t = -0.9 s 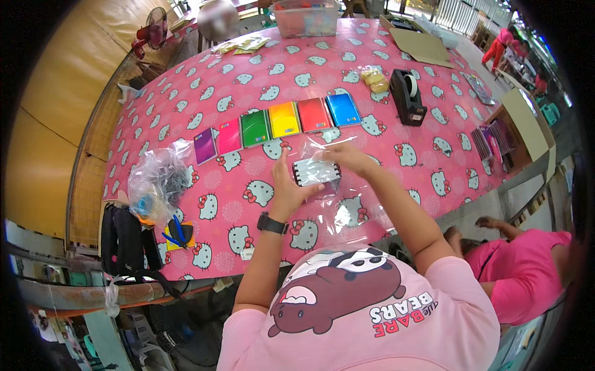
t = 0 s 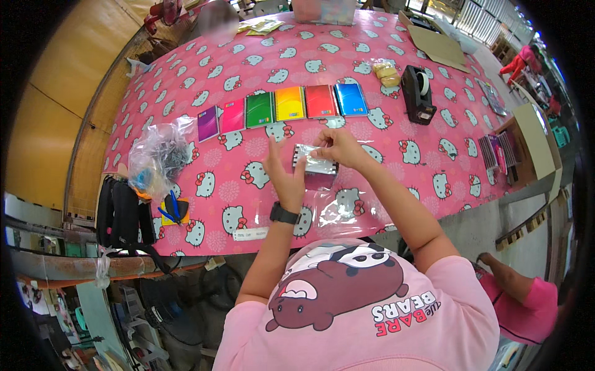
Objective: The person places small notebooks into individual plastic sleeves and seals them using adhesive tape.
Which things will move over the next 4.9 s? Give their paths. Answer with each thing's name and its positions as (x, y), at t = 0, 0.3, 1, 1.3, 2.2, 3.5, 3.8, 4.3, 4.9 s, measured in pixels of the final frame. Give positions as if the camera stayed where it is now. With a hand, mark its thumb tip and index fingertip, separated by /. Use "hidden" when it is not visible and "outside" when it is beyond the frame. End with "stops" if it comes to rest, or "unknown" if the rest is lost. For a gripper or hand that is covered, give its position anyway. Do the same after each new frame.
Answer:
stack of small spiral notebooks in clear plastic wrap: (314, 162) (313, 165) (314, 164) (313, 163) (321, 165) (309, 174) (319, 173) (325, 174) (318, 173)
piece of clear adhesive tape: hidden hidden (424, 122) (324, 128) (347, 147) hidden hidden hidden hidden
left hand: (307, 159)/(288, 140) (331, 188)/(317, 160) (332, 189)/(321, 158) (330, 190)/(321, 158) (315, 165)/(318, 131) (323, 198)/(297, 161) (318, 189)/(309, 162) (307, 206)/(307, 181) (305, 210)/(321, 182)
right hand: (313, 156)/(318, 149) (334, 131)/(332, 127) (416, 120)/(415, 121) (329, 134)/(333, 134) (345, 148)/(345, 145) (324, 193)/(326, 152) (336, 188)/(337, 161) (354, 202)/(334, 183) (354, 202)/(323, 190)

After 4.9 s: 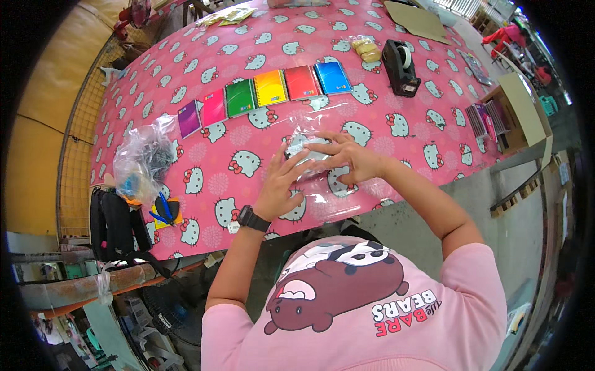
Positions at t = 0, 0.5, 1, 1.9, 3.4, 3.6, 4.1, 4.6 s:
left hand: (298, 193)/(311, 163) (295, 202)/(294, 163) (313, 188)/(310, 180) (298, 187)/(315, 160) (302, 192)/(314, 161) (302, 193)/(315, 159) (296, 143)/(288, 129) (218, 269)/(216, 262)
right hand: (346, 180)/(313, 171) (356, 179)/(331, 161) (350, 178)/(326, 165) (337, 173)/(313, 162) (301, 147)/(316, 147) (318, 150)/(337, 136) (336, 143)/(335, 130) (321, 259)/(318, 260)

